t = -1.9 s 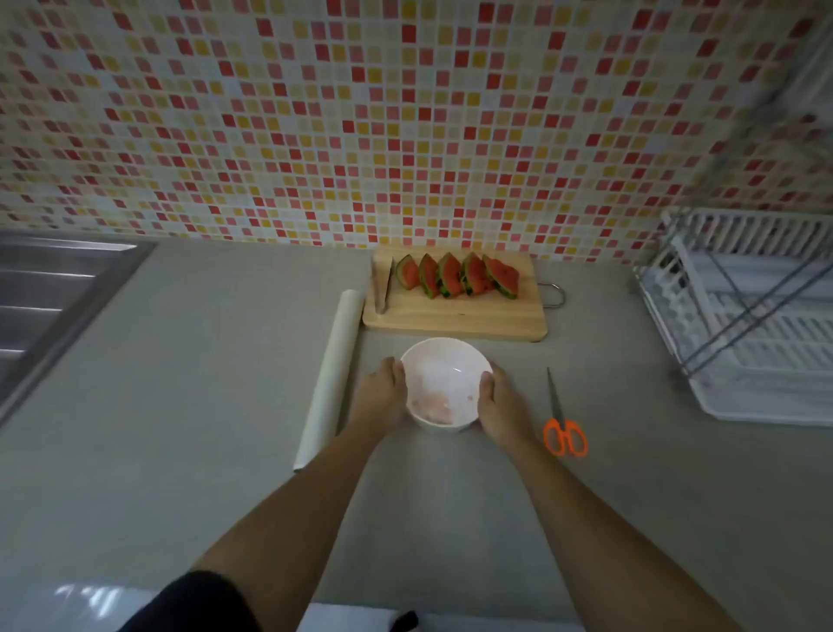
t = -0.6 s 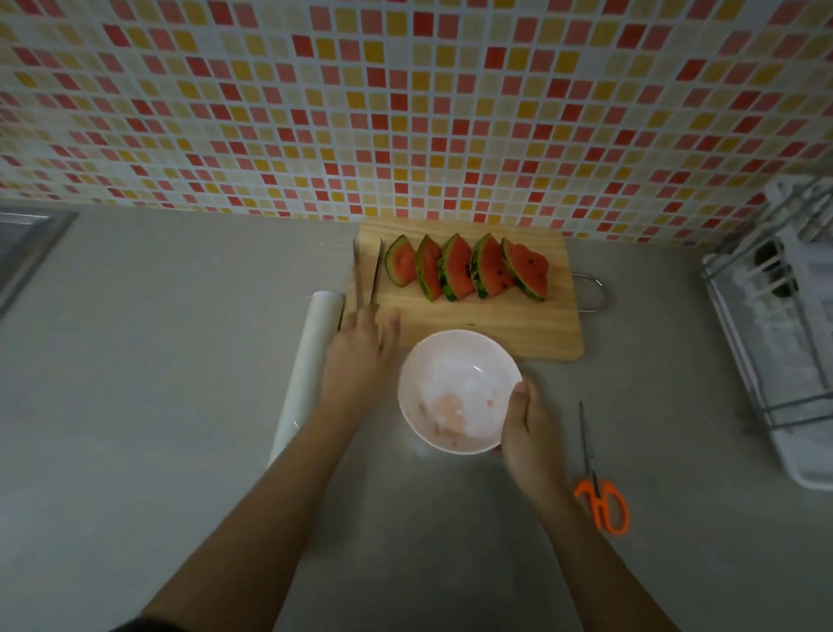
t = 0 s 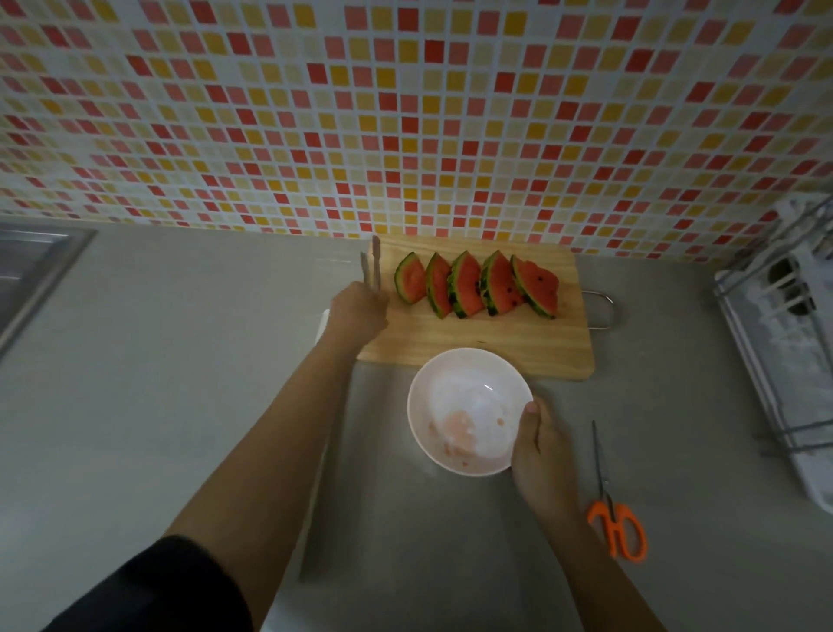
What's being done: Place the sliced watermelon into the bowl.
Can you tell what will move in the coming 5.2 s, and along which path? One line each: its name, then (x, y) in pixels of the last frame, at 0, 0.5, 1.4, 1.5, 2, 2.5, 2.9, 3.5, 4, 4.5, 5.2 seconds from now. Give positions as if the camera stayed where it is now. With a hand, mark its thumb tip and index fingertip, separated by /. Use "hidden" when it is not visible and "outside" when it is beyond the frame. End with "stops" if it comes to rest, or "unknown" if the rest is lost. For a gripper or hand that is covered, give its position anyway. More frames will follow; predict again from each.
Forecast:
metal tongs: (371, 274) (483, 296) (471, 276) (428, 311) (419, 382) (476, 280) (481, 279) (474, 296) (433, 431) (426, 377) (448, 306)
large watermelon slice: (536, 285) (536, 285) (535, 279) (493, 326) (468, 425) (453, 421) stops
seeded watermelon slice: (498, 284) (498, 284) (498, 284) (498, 284) (498, 284) (498, 284) (521, 290) (521, 282) (479, 432) (480, 468) (480, 468)
left hand: (378, 300)/(375, 306) (475, 293)/(456, 323) (449, 285)/(443, 299) (407, 314)/(402, 331) (413, 370)/(383, 382) (465, 282)/(446, 294) (464, 278)/(458, 291) (459, 302)/(452, 317) (412, 448)/(399, 484) (420, 379)/(379, 432) (425, 321)/(431, 337)
right hand: (530, 404)/(511, 396) (530, 404)/(511, 395) (536, 402)/(507, 402) (536, 402)/(505, 407) (535, 403)/(509, 416) (535, 403)/(509, 411) (535, 404)/(511, 410) (536, 405)/(507, 414) (540, 399)/(511, 406) (540, 402)/(511, 424) (538, 399)/(505, 413)

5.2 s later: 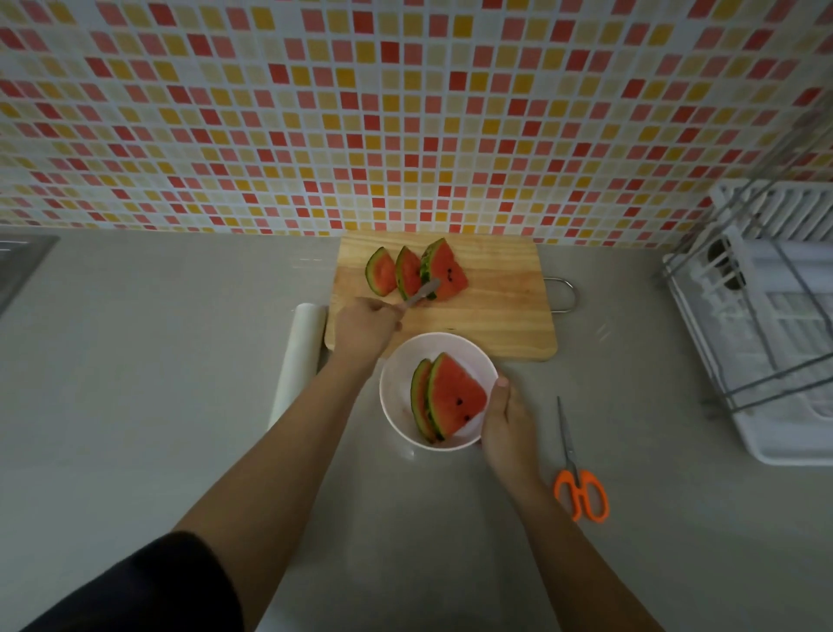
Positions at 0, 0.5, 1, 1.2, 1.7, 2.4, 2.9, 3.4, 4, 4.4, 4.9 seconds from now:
metal tongs: (418, 296) (421, 428) (386, 339) (387, 302) (394, 336) (372, 351) (358, 284) (376, 390) (390, 370) (361, 322) (372, 272)
thick-rind watermelon slice: (444, 270) (459, 400) (444, 405) (444, 405) (444, 405) (444, 405) (444, 405) (444, 405) hidden hidden hidden
narrow watermelon slice: (407, 272) (407, 272) (407, 272) (416, 276) (431, 299) (468, 393) stops
small watermelon slice: (380, 271) (380, 271) (380, 271) (380, 271) (380, 271) (380, 271) (388, 273) (406, 368) (423, 393) stops
left hand: (395, 309)/(401, 323) (400, 438)/(403, 476) (369, 337)/(360, 383) (382, 302)/(377, 335) (377, 349)/(382, 373) (353, 344)/(331, 391) (344, 296)/(349, 314) (369, 451)/(370, 436) (374, 386)/(379, 410) (350, 329)/(350, 341) (377, 286)/(360, 292)
right hand: (504, 378)/(475, 394) (507, 376)/(472, 403) (505, 377)/(477, 390) (504, 379)/(478, 391) (505, 378)/(481, 384) (506, 379)/(476, 391) (506, 378)/(478, 389) (504, 378)/(477, 389) (504, 379)/(477, 393) (507, 380)/(477, 411) (503, 381)/(479, 394)

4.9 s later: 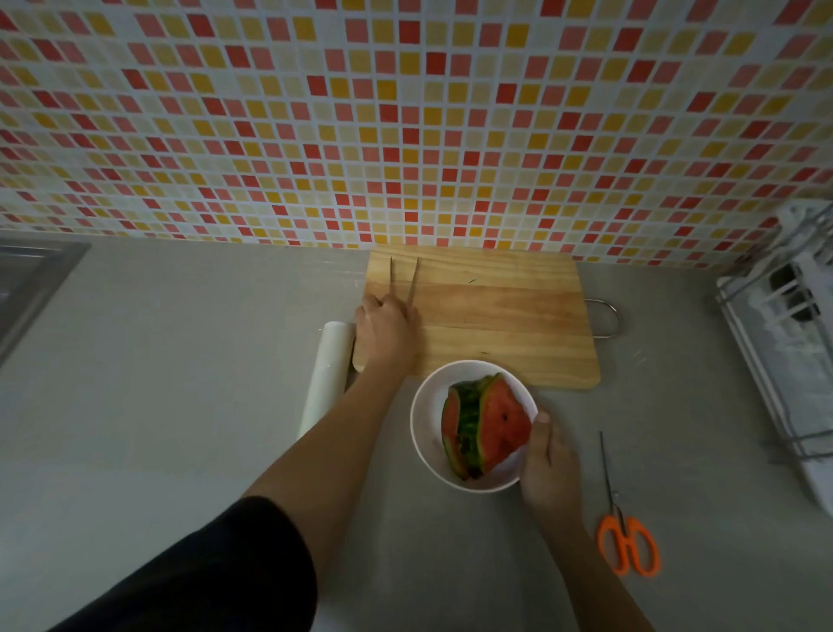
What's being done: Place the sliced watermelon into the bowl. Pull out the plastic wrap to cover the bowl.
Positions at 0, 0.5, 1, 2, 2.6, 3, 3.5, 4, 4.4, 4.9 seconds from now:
white bowl: (474, 426) (468, 434) (461, 505) stops
metal tongs: (402, 289) (395, 324) stops
roll of plastic wrap: (324, 384) (324, 384) (324, 384) (341, 399) (430, 263) (483, 297) (486, 302) (498, 299) (469, 264) (475, 295)
left hand: (408, 306)/(389, 310) (400, 378)/(426, 406) (392, 463)/(414, 479) (313, 451)/(300, 474) (432, 410)/(419, 347) (585, 544)/(547, 395) (606, 528)/(590, 470) outside/(638, 487) (583, 586)/(579, 411) (606, 606)/(598, 437)
right hand: (543, 414)/(517, 427) (536, 419)/(510, 430) (538, 484)/(514, 486) (583, 484)/(577, 440) (535, 383)/(520, 368) (776, 70)/(766, 8) unknown

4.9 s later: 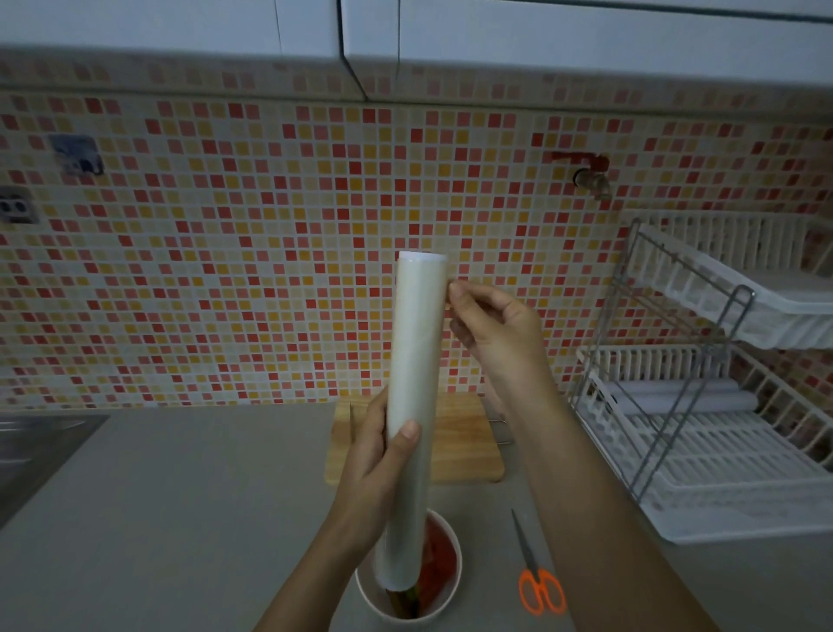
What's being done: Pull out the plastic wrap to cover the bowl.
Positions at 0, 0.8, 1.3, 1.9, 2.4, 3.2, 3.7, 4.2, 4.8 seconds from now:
roll of plastic wrap: (411, 420) (415, 418) (406, 387) (393, 372) (407, 452) (405, 536) (396, 553) (361, 566) (345, 563)
left hand: (419, 421)/(416, 383) (409, 406)/(432, 389) (398, 383)/(421, 382) (384, 362)/(408, 367) (391, 416)/(419, 419) (421, 501)/(398, 510) (418, 514)/(387, 523) (363, 524)/(351, 534) (362, 529)/(343, 529)
right hand: (450, 289)/(445, 283) (445, 351)/(445, 355) (445, 394)/(444, 394) (431, 480)/(432, 471) (451, 383)/(426, 410) (478, 487)/(464, 504) (479, 511)/(464, 523) (463, 513)/(448, 523) (461, 511)/(449, 523)

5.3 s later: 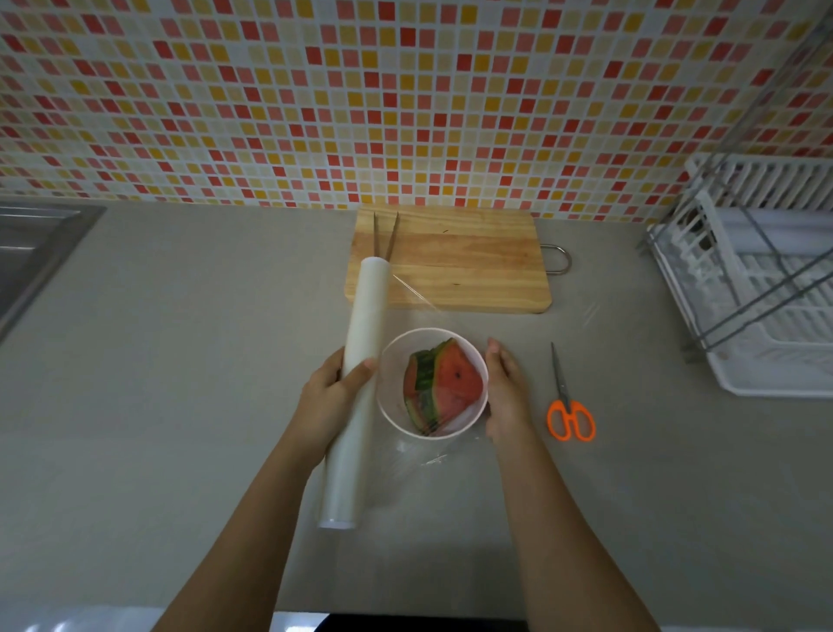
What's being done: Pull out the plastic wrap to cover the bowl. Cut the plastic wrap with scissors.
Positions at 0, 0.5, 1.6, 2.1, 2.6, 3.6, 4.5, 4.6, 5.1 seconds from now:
white bowl: (432, 383) (432, 383) (467, 362) (472, 348) (473, 340) stops
roll of plastic wrap: (358, 388) (358, 390) (388, 375) (394, 359) (390, 352) (386, 353) (387, 345) stops
orange-handled scissors: (565, 400) (565, 400) (565, 400) (565, 400) (565, 400) (565, 400) (538, 388) (487, 403) (416, 515)
left hand: (373, 362)/(370, 351) (372, 363)/(370, 350) (407, 367)/(388, 366) (415, 381)/(395, 379) (398, 385)/(381, 404) (384, 384)/(386, 406) (376, 381)/(382, 407) (376, 381)/(382, 406) (378, 379)/(389, 397)
right hand: (490, 343)/(484, 344) (516, 357)/(506, 358) (523, 338)/(498, 343) (532, 324)/(509, 330) (534, 316)/(516, 324) (564, 375)/(579, 369) (521, 408)/(519, 393) (480, 430)/(481, 412) (399, 531)/(403, 555)

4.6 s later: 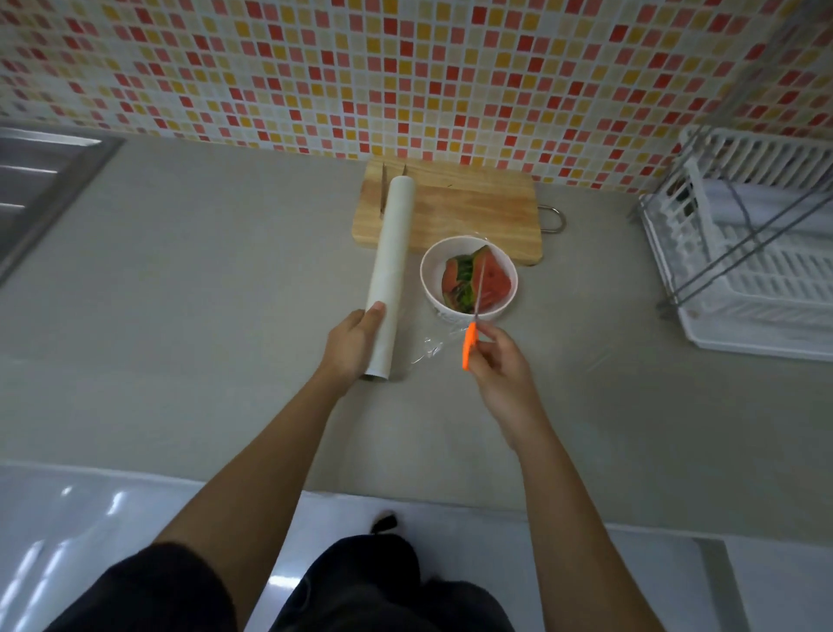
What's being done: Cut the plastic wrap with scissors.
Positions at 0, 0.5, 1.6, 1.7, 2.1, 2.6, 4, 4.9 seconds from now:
roll of plastic wrap: (389, 276) (387, 273) (386, 274) (385, 274) (385, 273) (385, 273) (362, 281) (343, 278)
orange-handled scissors: (475, 322) (406, 410) (392, 384) (394, 386) (394, 360) (401, 333) (385, 288) (380, 241)
left hand: (377, 304)/(381, 330) (379, 300)/(387, 322) (379, 302)/(391, 323) (378, 302)/(390, 322) (377, 301)/(390, 326) (376, 301)/(389, 325) (347, 308)/(365, 333) (323, 303)/(338, 326)
right hand: (467, 345)/(469, 328) (391, 420)/(392, 443) (377, 397)/(381, 404) (382, 401)/(384, 404) (380, 364)/(382, 376) (390, 335)/(392, 353) (373, 284)/(374, 314) (371, 238)/(367, 265)

